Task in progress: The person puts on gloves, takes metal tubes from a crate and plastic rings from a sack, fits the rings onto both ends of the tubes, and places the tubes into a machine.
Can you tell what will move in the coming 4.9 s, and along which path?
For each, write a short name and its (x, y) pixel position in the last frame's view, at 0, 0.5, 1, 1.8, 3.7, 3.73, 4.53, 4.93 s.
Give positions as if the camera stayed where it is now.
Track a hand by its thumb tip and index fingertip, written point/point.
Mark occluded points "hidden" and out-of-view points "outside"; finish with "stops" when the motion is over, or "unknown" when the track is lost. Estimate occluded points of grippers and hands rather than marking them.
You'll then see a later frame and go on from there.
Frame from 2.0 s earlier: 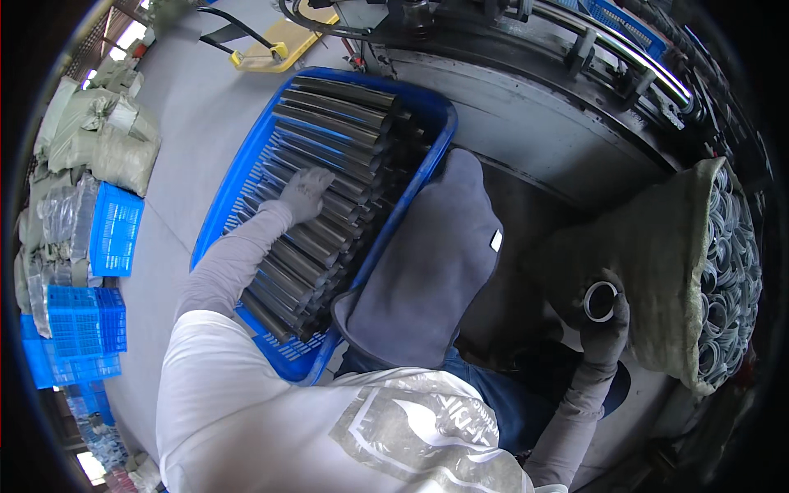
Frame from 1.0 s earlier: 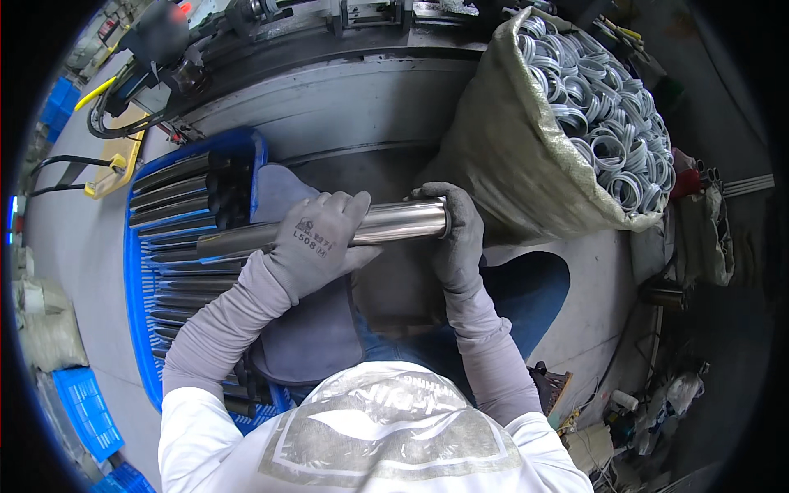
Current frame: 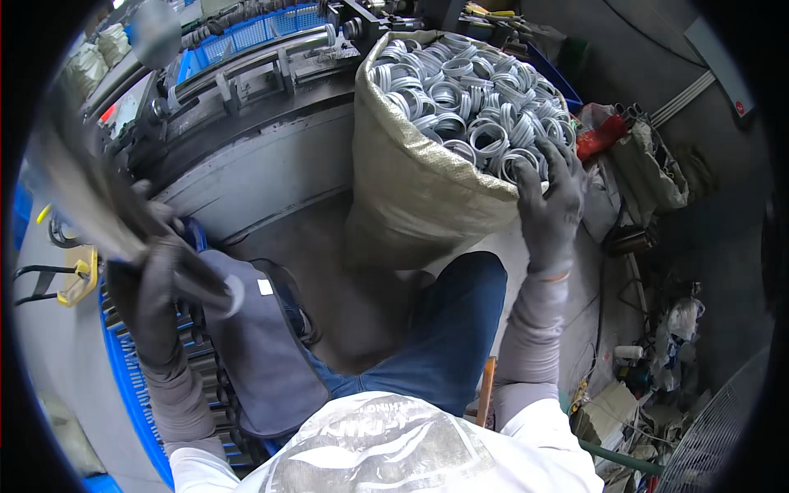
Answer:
shiny metal tube: (138, 234) (285, 280) (280, 282) (285, 283) (241, 51) (241, 50) (244, 64) (244, 64)
white plastic ring: (231, 296) (192, 340) (186, 340) (189, 343) hidden hidden hidden hidden
white plastic ring: hidden (402, 227) (379, 225) (360, 238) (339, 26) (337, 26) hidden hidden
white plastic ring: hidden hidden hidden hidden (367, 234) (366, 235) (405, 224) (382, 238)
left hand: (165, 247)/(151, 203) (281, 305)/(270, 264) (283, 306)/(270, 269) (286, 310)/(275, 267) (249, 61)/(248, 34) (250, 61)/(248, 36) (152, 331)/(140, 311) (181, 356)/(175, 342)
right hand: (515, 164)/(528, 140) (422, 208)/(415, 191) (377, 239)/(372, 206) (360, 217)/(348, 213) (363, 246)/(369, 223) (363, 244)/(369, 219) (419, 196)/(381, 211) (387, 209)/(356, 221)

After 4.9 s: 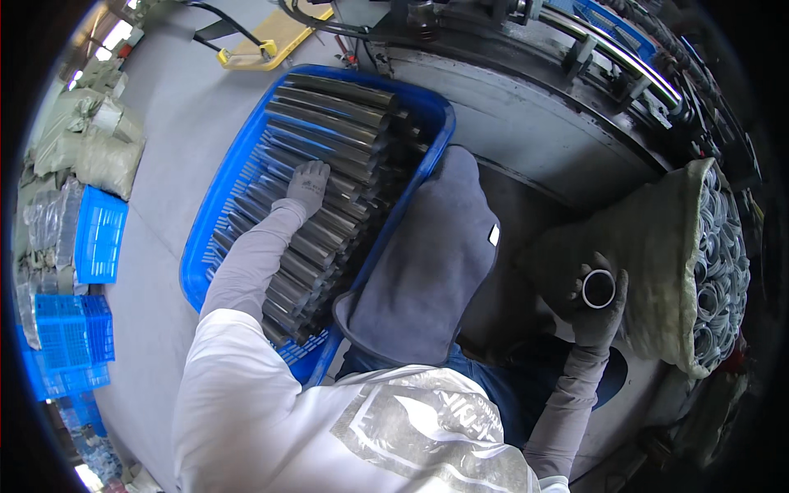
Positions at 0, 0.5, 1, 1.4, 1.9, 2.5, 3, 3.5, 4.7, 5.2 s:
shiny metal tube: (308, 182) (448, 220) (479, 249) (551, 214) (581, 201) (535, 249) (534, 256) (542, 255) (511, 240) (618, 90)
white plastic ring: (599, 288) (587, 284) (571, 289) (636, 307) (569, 275) (434, 222) (434, 219) (433, 215) (398, 210) (514, 37)
white plastic ring: hidden hidden hidden hidden hidden (719, 303) (620, 292) (622, 291) (618, 283) (730, 185)
white plastic ring: hidden hidden hidden hidden hidden hidden hidden hidden (718, 325) (588, 271)
left hand: (319, 186)/(326, 171) (444, 235)/(469, 199) (500, 282)/(512, 251) (515, 298)/(530, 260) (531, 215)/(556, 175) (507, 261)/(534, 223) (509, 273)/(535, 232) (507, 274)/(534, 231) (476, 254)/(502, 214) (595, 95)/(621, 71)
right hand: (622, 275)/(595, 257) (598, 266)/(573, 249) (571, 267)/(556, 259) (613, 281)/(616, 264) (699, 318)/(709, 305) (711, 320)/(718, 311) (627, 280)/(606, 256) (619, 269)/(611, 251) (726, 338)/(733, 296) (602, 266)/(588, 252)

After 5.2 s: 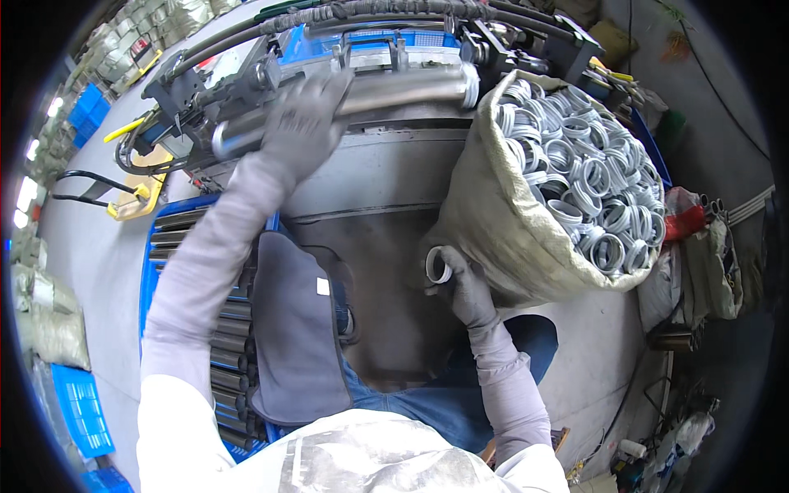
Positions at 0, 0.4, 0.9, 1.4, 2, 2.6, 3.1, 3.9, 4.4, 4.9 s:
shiny metal tube: (345, 99) (358, 43) (355, 61) (365, 55) stops
shiny metal tube: hidden hidden hidden (204, 385) (225, 305) (316, 295) (310, 270) (332, 284) (339, 291) (341, 295)
white plastic ring: (222, 141) hidden hidden hidden hidden hidden (278, 73) stops
white plastic ring: (470, 85) (450, 48) (443, 54) hidden hidden hidden (451, 55) stops
white plastic ring: (438, 265) (428, 271) (431, 282) (465, 260) (421, 274) (414, 280) (444, 270) (228, 316) stops
white plastic ring: hidden hidden hidden hidden hidden hidden hidden hidden (445, 262) (448, 279)
left hand: (337, 117)/(344, 77) (355, 50)/(368, 31) (366, 83)/(381, 57) (211, 384)/(209, 359) (235, 326)/(222, 287) (350, 317)/(346, 274) (275, 285)/(292, 246) (331, 304)/(333, 261) (340, 311)/(340, 271) (345, 315)/(346, 271)
right hand: (444, 254)/(431, 247) (428, 261)/(422, 251) (434, 264)/(426, 267) (454, 272)/(456, 245) (434, 247)/(401, 247) (416, 266)/(406, 255) (431, 257)/(439, 235) (583, 155)/(593, 129) (454, 257)/(453, 243) (459, 258)/(444, 236)

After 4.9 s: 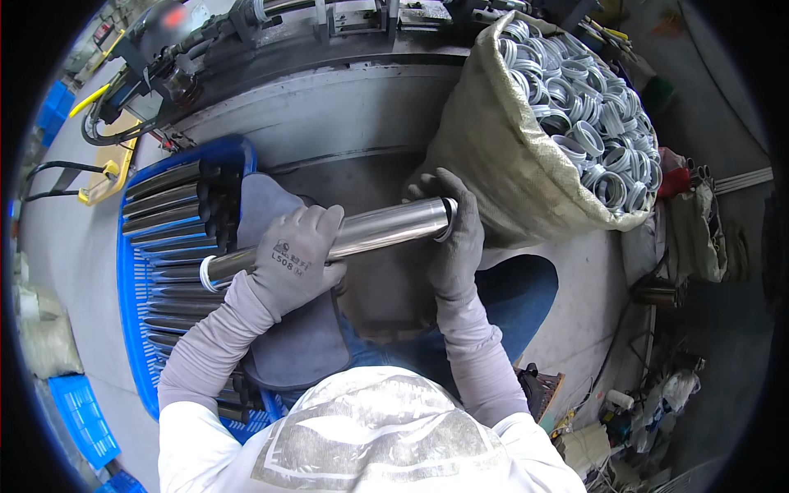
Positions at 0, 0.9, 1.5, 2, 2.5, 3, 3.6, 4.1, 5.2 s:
shiny metal tube: (330, 240) (315, 236) (315, 241) (313, 66) outside hidden hidden hidden outside
shiny metal tube: hidden hidden hidden hidden hidden hidden (184, 343) (306, 246) (201, 124)
white plastic ring: (208, 274) (200, 280) (200, 275) (173, 122) hidden hidden hidden hidden (263, 8)
white plastic ring: (448, 218) (430, 205) (432, 218) (471, 21) outside hidden hidden hidden outside
white plastic ring: hidden hidden (582, 139) (472, 212) (414, 246) (462, 213) (423, 208) (423, 219) (294, 231)
left hand: (336, 264)/(335, 215) (305, 263)/(307, 217) (311, 264)/(312, 221) (308, 83)/(314, 33) outside (229, 208)/(226, 178) (192, 357)/(183, 333) (347, 259)/(350, 211) (229, 130)/(229, 93)
right hand: (460, 195)/(441, 173) (580, 130)/(603, 110) (589, 139)/(596, 136) (482, 221)/(470, 168) (412, 255)/(416, 240) (470, 203)/(457, 192) (444, 189)/(409, 180) (432, 201)/(405, 194) (547, 108)/(556, 87)

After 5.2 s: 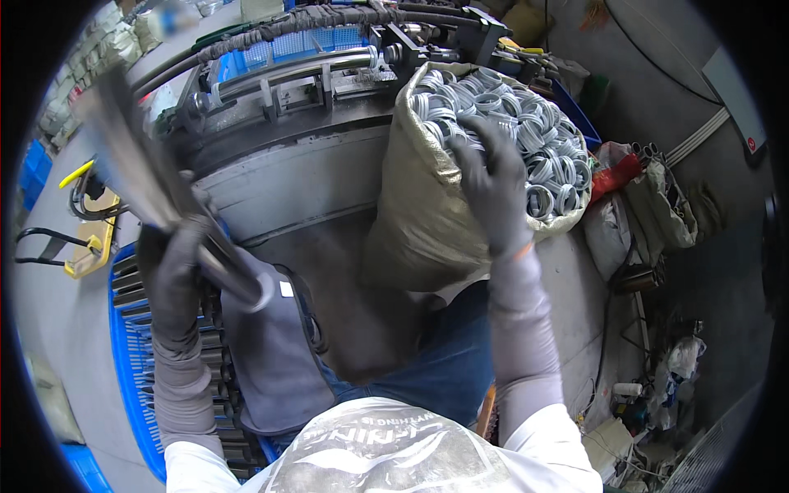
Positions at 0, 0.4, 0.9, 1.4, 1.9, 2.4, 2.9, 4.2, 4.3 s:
shiny metal tube: (173, 210) (294, 280) (286, 280) (284, 281) (280, 288) (278, 291) (280, 299) (269, 75) (268, 78)
white plastic ring: (259, 293) (198, 332) (195, 332) (197, 331) (193, 327) (191, 324) (187, 340) hidden hidden
white plastic ring: hidden hidden (486, 140) (438, 218) (396, 245) (382, 258) (369, 264) (356, 59) (356, 59)
left hand: (196, 214)/(191, 182) (300, 299)/(290, 264) (296, 302)/(285, 263) (290, 301)/(280, 262) (296, 309)/(287, 264) (304, 310)/(291, 276) (283, 322)/(276, 283) (274, 91)/(274, 67) (286, 95)/(285, 68)
right hand: (455, 143)/(460, 121) (417, 100)/(435, 99) (491, 155)/(484, 154) (453, 222)/(435, 177) (393, 239)/(377, 224) (378, 237)/(365, 238) (491, 129)/(487, 95) (367, 267)/(356, 262) (375, 260)/(365, 260)

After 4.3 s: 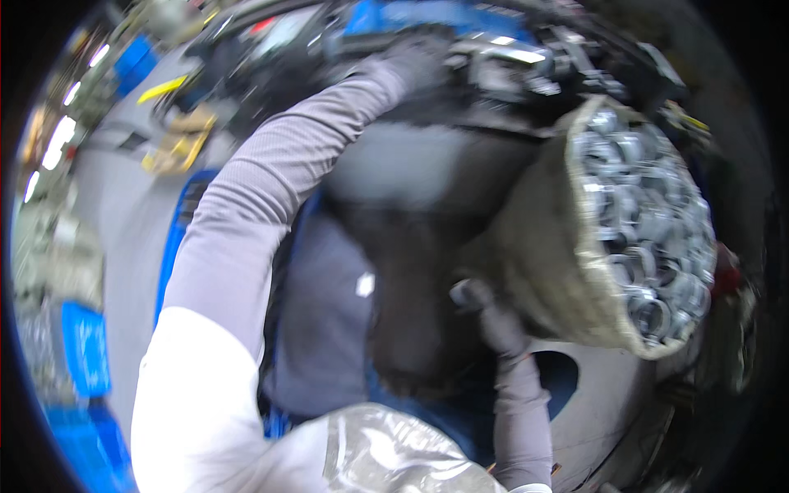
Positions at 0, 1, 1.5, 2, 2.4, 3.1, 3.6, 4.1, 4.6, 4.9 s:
shiny metal tube: (438, 47) (469, 52) stops
shiny metal tube: hidden (234, 277) (356, 293) (368, 249) (362, 206) (382, 291) (387, 294) (379, 282) (370, 286) (375, 271)
white plastic ring: (462, 293) (492, 308) (469, 306) (510, 298) (425, 299) (264, 292) (266, 288) (259, 292) (255, 290) (255, 286)
white plastic ring: hidden hidden hidden hidden hidden (551, 287) (497, 304) (487, 278) (479, 287) (484, 265)
white plastic ring: hidden hidden hidden hidden hidden hidden hidden hidden (649, 239) (638, 275)
left hand: (450, 70)/(457, 40) (258, 291)/(248, 264) (402, 314)/(403, 287) (361, 321)/(359, 281) (339, 255)/(339, 193) (384, 310)/(387, 276) (389, 311)/(389, 282) (367, 308)/(378, 261) (366, 307)/(377, 267) (365, 291)/(375, 248)
right hand: (480, 291)/(469, 283) (509, 287)/(487, 277) (475, 286)/(459, 277) (499, 280)/(494, 264) (636, 194)/(650, 189) (571, 276)/(555, 251) (501, 280)/(486, 269) (568, 260)/(574, 239) (640, 261)/(648, 252) (623, 288)/(660, 249)

